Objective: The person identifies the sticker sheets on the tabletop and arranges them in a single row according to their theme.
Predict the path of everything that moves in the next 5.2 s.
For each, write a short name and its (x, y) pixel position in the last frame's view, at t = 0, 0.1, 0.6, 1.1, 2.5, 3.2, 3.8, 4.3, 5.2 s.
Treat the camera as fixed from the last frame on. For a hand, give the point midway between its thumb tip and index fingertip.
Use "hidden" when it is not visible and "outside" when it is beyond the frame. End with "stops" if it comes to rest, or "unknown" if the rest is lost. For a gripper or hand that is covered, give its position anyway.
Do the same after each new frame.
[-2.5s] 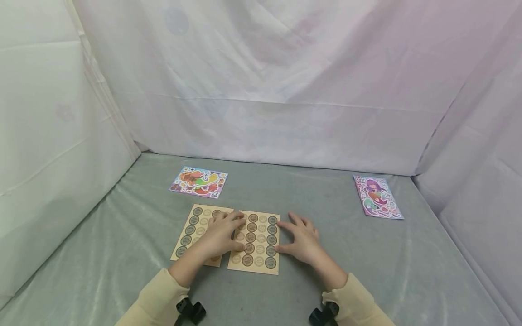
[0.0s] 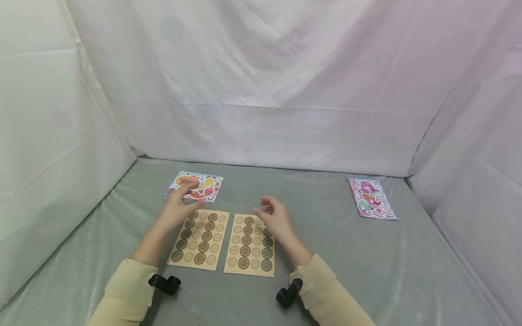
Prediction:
left hand: (201, 192) (198, 190) (184, 181) (178, 176) (166, 179) stops
right hand: (258, 204) (256, 204) (247, 198) (236, 194) (223, 192) stops

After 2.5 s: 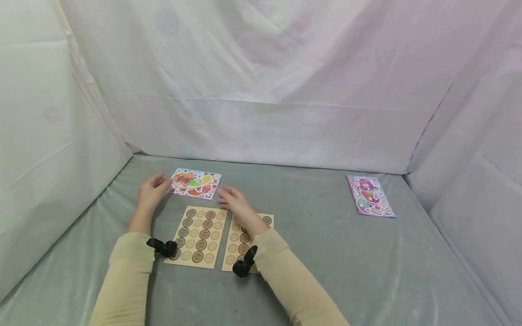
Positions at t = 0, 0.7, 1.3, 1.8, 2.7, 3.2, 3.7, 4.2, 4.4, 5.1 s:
orange-haired mermaid sticker sheet: (194, 183) (194, 183) (195, 183) (192, 183) (197, 180) (200, 178) (206, 174) (212, 172) (215, 170) (227, 168)
left hand: (163, 176) (164, 177) (165, 176) (162, 176) (165, 177) (169, 177) (176, 175) (184, 171) (187, 169) (199, 166)
right hand: (221, 189) (218, 188) (218, 190) (217, 190) (221, 190) (223, 187) (230, 183) (239, 179) (243, 177) (256, 175)

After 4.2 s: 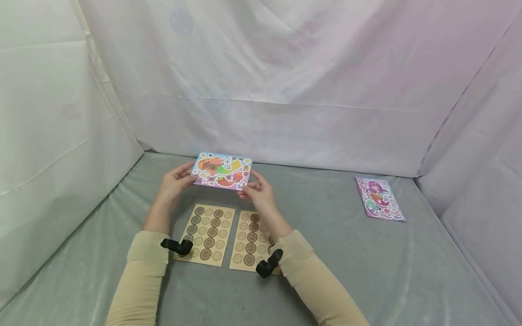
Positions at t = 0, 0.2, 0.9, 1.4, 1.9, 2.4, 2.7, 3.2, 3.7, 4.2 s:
orange-haired mermaid sticker sheet: (221, 171) (224, 169) (236, 167) (250, 170) (263, 175) (276, 182) (282, 185) (297, 193) (309, 197) (316, 198)
left hand: (194, 169) (196, 167) (208, 165) (220, 166) (233, 171) (245, 177) (252, 182) (266, 190) (279, 195) (286, 197)
right hand: (247, 179) (251, 177) (264, 175) (278, 180) (294, 186) (308, 193) (316, 196) (333, 205) (344, 209) (352, 208)

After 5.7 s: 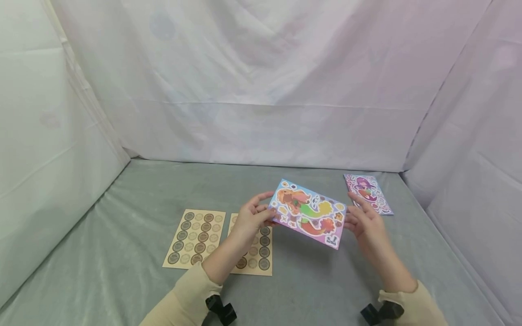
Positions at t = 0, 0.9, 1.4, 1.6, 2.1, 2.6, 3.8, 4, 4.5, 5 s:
orange-haired mermaid sticker sheet: (308, 213) (312, 232) (310, 235) (309, 233) (309, 226) (313, 215) (316, 227) (316, 230) (313, 235) (310, 241)
left hand: (275, 202) (280, 210) (280, 209) (278, 206) (277, 204) (281, 207) (292, 221) (292, 224) (291, 229) (290, 236)
right hand: (351, 200) (335, 215) (329, 222) (329, 222) (333, 216) (336, 211) (340, 226) (340, 228) (336, 234) (332, 240)

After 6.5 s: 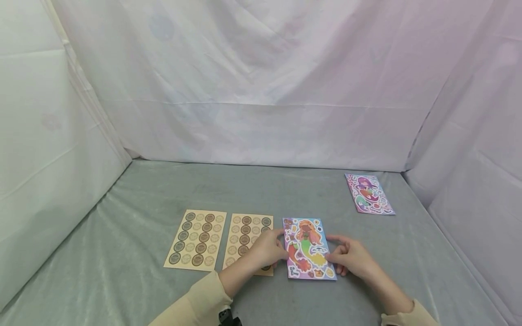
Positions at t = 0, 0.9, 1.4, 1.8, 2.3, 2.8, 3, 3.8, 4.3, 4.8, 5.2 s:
left hand: (288, 245) (290, 240) (294, 231) (304, 223) (316, 216) (326, 208) (330, 207) (350, 205) (361, 205) (363, 204) (365, 204)
right hand: (327, 249) (327, 248) (337, 238) (353, 227) (376, 213) (388, 205) (391, 204) (401, 200) (402, 198) (399, 198) (397, 198)

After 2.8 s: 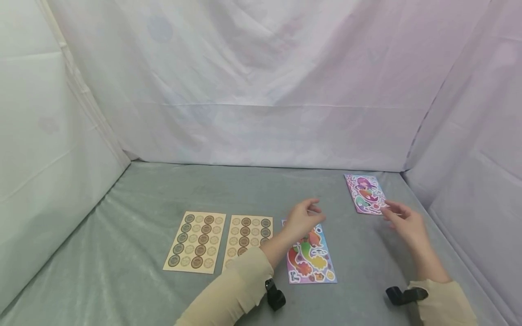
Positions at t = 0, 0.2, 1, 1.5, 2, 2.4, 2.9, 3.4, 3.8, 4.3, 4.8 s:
left hand: (326, 209) (329, 208) (349, 206) (360, 206) (363, 204) (365, 204) (364, 205) (361, 206) (358, 205) stops
right hand: (387, 205) (391, 204) (401, 200) (401, 198) (398, 199) (397, 198) (397, 199) (398, 202) stops

